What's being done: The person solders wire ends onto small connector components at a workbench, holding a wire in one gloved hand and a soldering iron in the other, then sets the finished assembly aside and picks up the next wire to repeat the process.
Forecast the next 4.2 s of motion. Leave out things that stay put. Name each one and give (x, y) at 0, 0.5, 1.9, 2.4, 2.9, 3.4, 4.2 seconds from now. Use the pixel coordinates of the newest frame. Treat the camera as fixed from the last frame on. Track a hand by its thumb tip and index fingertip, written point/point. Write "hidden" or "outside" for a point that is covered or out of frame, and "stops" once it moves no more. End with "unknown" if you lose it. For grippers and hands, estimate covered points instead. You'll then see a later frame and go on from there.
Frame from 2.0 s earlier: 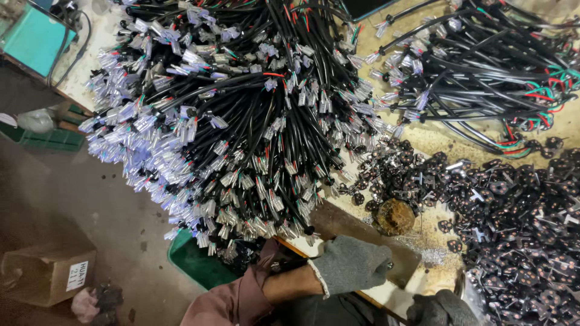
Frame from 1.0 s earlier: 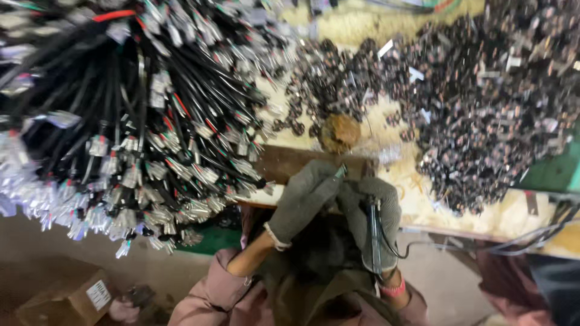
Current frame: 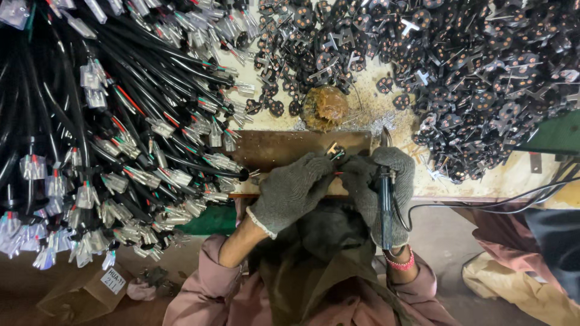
blue-handled soldering iron: (384, 195) (386, 195) (371, 196) (371, 191) (374, 186) (394, 207) (382, 200)
black cable with round connector attached: (334, 157) (337, 158) (337, 162) (337, 151) (340, 149) (341, 155) (342, 143)
left hand: (330, 178)/(328, 168) (331, 177)/(330, 165) (334, 177)/(333, 169) (331, 164)/(332, 153) (335, 157)/(336, 150) (335, 160)/(333, 153) (341, 158)/(335, 150)
right hand: (348, 179)/(353, 167) (347, 181)/(348, 168) (348, 177)/(357, 157) (345, 167)/(351, 147) (345, 161)/(351, 140) (365, 182)/(363, 171) (357, 189)/(360, 177)

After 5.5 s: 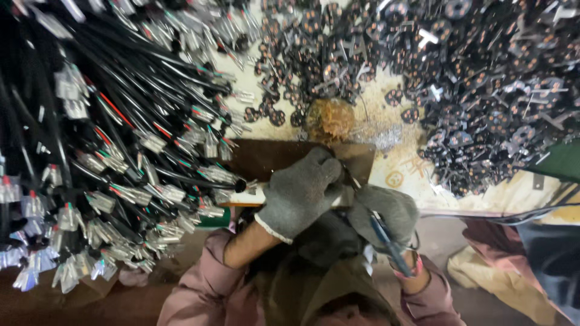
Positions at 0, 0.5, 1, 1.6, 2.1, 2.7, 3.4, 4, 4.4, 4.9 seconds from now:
blue-handled soldering iron: (379, 226) (383, 228) (384, 221) (444, 275) (377, 225) (369, 226) (390, 232) (403, 222) (416, 220) (412, 207)
black cable with round connector attached: hidden (344, 169) (349, 164) (329, 176) (322, 176) (322, 177) (337, 191) (338, 192) hidden hidden
left hand: (342, 188)/(335, 175) (340, 186)/(335, 177) (348, 182)/(341, 168) (326, 190)/(322, 182) (316, 186)/(313, 178) (316, 186)/(315, 180) (332, 198)/(331, 191) (316, 208)/(319, 189) (414, 249)/(437, 221) (112, 134)/(56, 128)
right hand: (351, 215)/(363, 202) (352, 211)/(364, 199) (356, 210)/(368, 197) (397, 209)/(397, 202) (359, 168)/(373, 158) (356, 186)/(354, 174) (368, 209)/(379, 198) (374, 198)/(399, 186) (386, 189)/(384, 180) (394, 178)/(408, 173)

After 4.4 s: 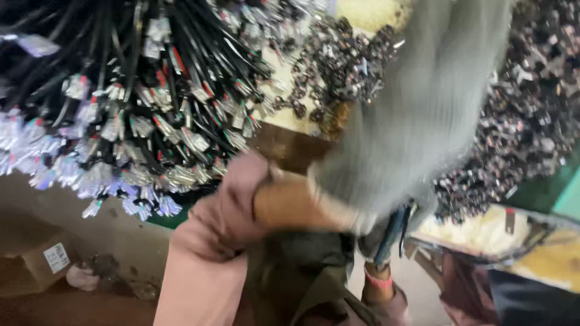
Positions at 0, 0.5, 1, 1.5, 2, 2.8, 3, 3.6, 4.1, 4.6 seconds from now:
blue-handled soldering iron: (395, 231) (394, 201) (391, 208) (413, 231) (374, 224) (367, 231) (369, 237) (353, 231) (374, 222) (382, 218)
black cable with red and green wires: hidden hidden hidden (337, 200) (318, 177) (325, 188) (326, 195) (317, 189) (326, 205) (335, 193)
left hand: (391, 223)/(414, 199) (170, 60)/(135, 36) (165, 109)/(150, 93) (301, 213)/(311, 200) (313, 187)/(312, 185) (306, 202)/(322, 189) (316, 200)/(316, 188) (308, 190)/(310, 187) (320, 201)/(324, 198) (330, 191)/(326, 187)
right hand: (373, 197)/(373, 190) (382, 173)/(395, 171) (379, 175)/(388, 176) (366, 192)/(376, 190) (345, 189)/(356, 187) (328, 204)/(341, 191) (326, 205)/(333, 191) (344, 204)/(341, 195) (334, 209)/(339, 197) (342, 196)/(354, 188)

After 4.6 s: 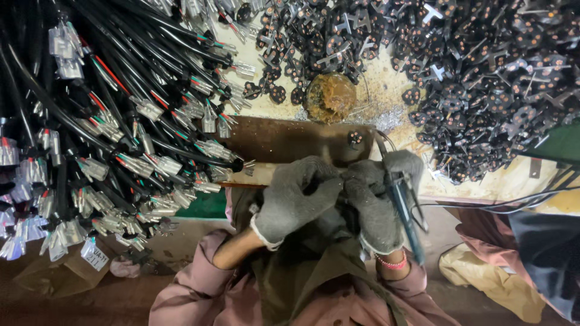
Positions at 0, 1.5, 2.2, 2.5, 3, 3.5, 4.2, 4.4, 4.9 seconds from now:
blue-handled soldering iron: (399, 197) (375, 211) (374, 207) (374, 207) (371, 207) (371, 203) (372, 205) (374, 204) (423, 203)
round black connector with metal tab: (354, 139) (334, 148) (333, 143) (333, 144) (332, 141) (332, 140) (333, 142) (333, 140) (334, 145)
black cable with red and green wires: (343, 181) (239, 190) (242, 182) stops
left hand: (336, 185)/(332, 181) (326, 159)/(324, 153) (331, 161)/(325, 154) (332, 160)/(326, 155) (331, 162)/(332, 148) (333, 162)/(332, 144) (331, 161)/(325, 154) (331, 162)/(327, 150) (329, 160)/(325, 154)
right hand: (351, 180)/(363, 169) (355, 199)/(356, 191) (352, 194)/(355, 183) (350, 188)/(355, 177) (348, 190)/(355, 177) (348, 192)/(357, 176) (350, 188)/(361, 173) (350, 188)/(362, 171) (382, 180)/(398, 164)

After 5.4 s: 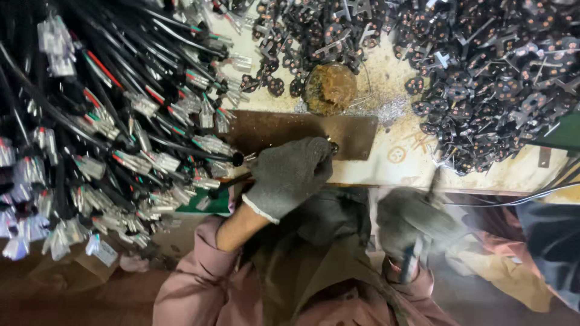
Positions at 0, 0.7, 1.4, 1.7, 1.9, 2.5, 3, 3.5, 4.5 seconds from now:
blue-handled soldering iron: (420, 240) (373, 174) (375, 207) (383, 198) (385, 197) (382, 199) (389, 194) (381, 186) (397, 186)
round black connector with metal tab: (333, 148) (332, 146) (330, 144) (331, 150) (329, 145) (331, 155) (330, 149) (328, 136) (344, 141)
black cable with red and green wires: (237, 181) (248, 169) (331, 159) (328, 163) (331, 164) (329, 169) (331, 172) (333, 155) (344, 160)
left hand: (330, 160)/(325, 157) (345, 164)/(333, 146) (317, 179)/(331, 161) (322, 178)/(323, 170) (323, 175)/(324, 167) (323, 186)/(326, 173) (328, 186)/(332, 174) (328, 167)/(324, 160) (341, 168)/(339, 162)
right hand: (384, 189)/(399, 171) (347, 150)/(378, 113) (340, 175)/(343, 167) (337, 175)/(351, 168) (342, 167)/(365, 158) (344, 180)/(353, 166) (345, 168)/(364, 161) (346, 163)/(374, 148) (357, 166)/(395, 161)

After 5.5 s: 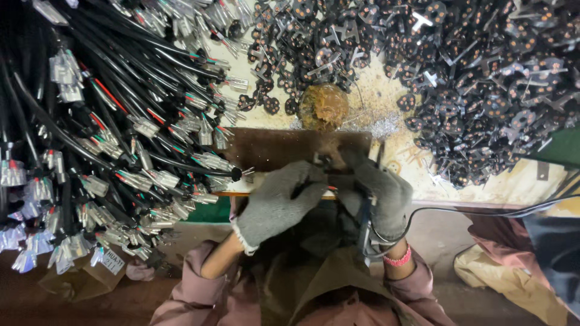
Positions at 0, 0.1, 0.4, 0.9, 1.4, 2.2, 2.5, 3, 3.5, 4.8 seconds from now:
round black connector with metal tab: (324, 161) (332, 166) (335, 161) (336, 157) (337, 156) (337, 155) (338, 157) hidden hidden hidden
black cable with red and green wires: (326, 186) (335, 190) (334, 173) (335, 164) hidden hidden hidden hidden hidden hidden
left hand: (322, 188)/(321, 180) (327, 194)/(325, 188) (329, 177)/(330, 166) (330, 170)/(330, 159) (332, 171)/(327, 162) (335, 178)/(331, 164) (333, 177)/(331, 162) (332, 178)/(332, 157) (333, 178)/(329, 163) (330, 173)/(329, 157)
right hand: (346, 181)/(352, 163) (344, 184)/(352, 167) (345, 171)/(353, 160) (341, 172)/(345, 154) (344, 177)/(349, 155) (353, 205)/(357, 187) (352, 202)/(357, 186) (349, 201)/(356, 186) (349, 201)/(357, 187) (353, 200)/(364, 199)

